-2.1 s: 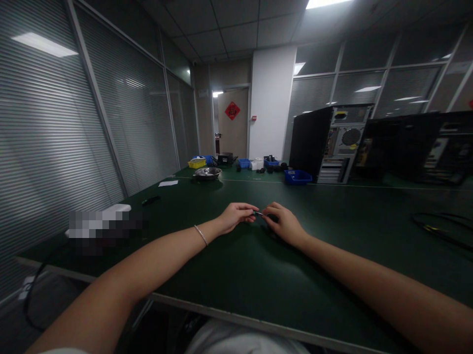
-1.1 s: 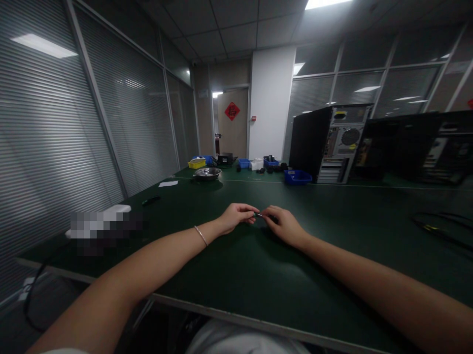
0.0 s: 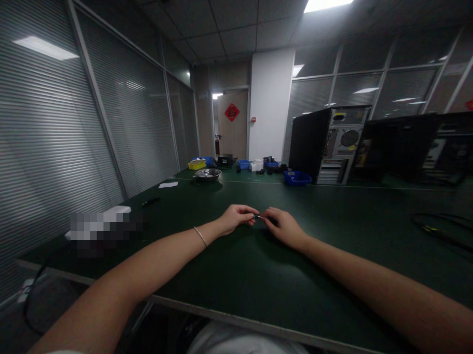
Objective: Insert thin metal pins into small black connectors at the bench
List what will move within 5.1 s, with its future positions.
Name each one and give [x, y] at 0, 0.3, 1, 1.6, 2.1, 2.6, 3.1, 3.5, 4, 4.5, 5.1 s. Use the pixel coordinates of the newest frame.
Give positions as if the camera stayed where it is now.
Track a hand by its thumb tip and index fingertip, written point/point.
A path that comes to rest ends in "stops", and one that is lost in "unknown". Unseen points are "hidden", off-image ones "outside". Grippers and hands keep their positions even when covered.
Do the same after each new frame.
small black connector: [255, 217] [255, 217] [255, 217] [255, 218] [255, 218] [255, 215] [247, 209] [253, 207] [254, 212] [256, 216] [257, 216]
left hand: [255, 217]/[258, 213] [256, 217]/[258, 213] [256, 218]/[259, 214] [255, 218]/[259, 215] [256, 219]/[259, 216] [256, 217]/[258, 211] [253, 212]/[248, 205] [256, 214]/[256, 207] [256, 216]/[259, 208] stops

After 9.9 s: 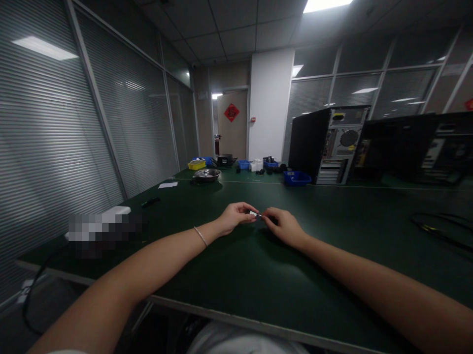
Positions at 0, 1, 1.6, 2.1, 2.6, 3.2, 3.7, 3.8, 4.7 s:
left hand: [255, 218]/[257, 212] [256, 218]/[257, 213] [256, 220]/[256, 213] [258, 216]/[260, 211] [254, 213]/[253, 211] [251, 209]/[253, 203] [251, 211]/[254, 206] [251, 211]/[254, 207] [253, 219]/[250, 210]
right hand: [265, 219]/[263, 222] [264, 219]/[262, 221] [262, 219]/[261, 223] [263, 221]/[262, 224] [265, 220]/[263, 223] [262, 225]/[258, 225] [267, 217]/[262, 215] [267, 217]/[262, 215] [267, 214]/[263, 211]

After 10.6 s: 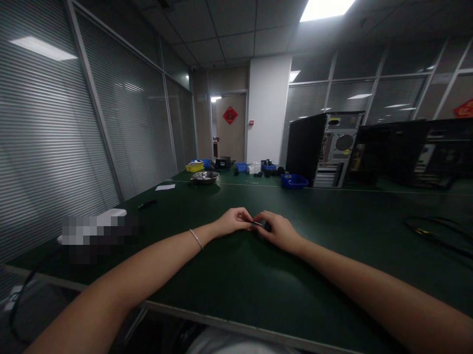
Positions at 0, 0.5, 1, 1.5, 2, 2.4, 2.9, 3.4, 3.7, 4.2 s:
right hand: [259, 228]/[255, 224] [259, 230]/[256, 225] [259, 227]/[256, 224] [258, 227]/[255, 224] [258, 228]/[255, 225] [259, 223]/[255, 218] [261, 224]/[257, 221] [261, 224]/[256, 221] [261, 224]/[254, 219] [262, 218]/[257, 220]

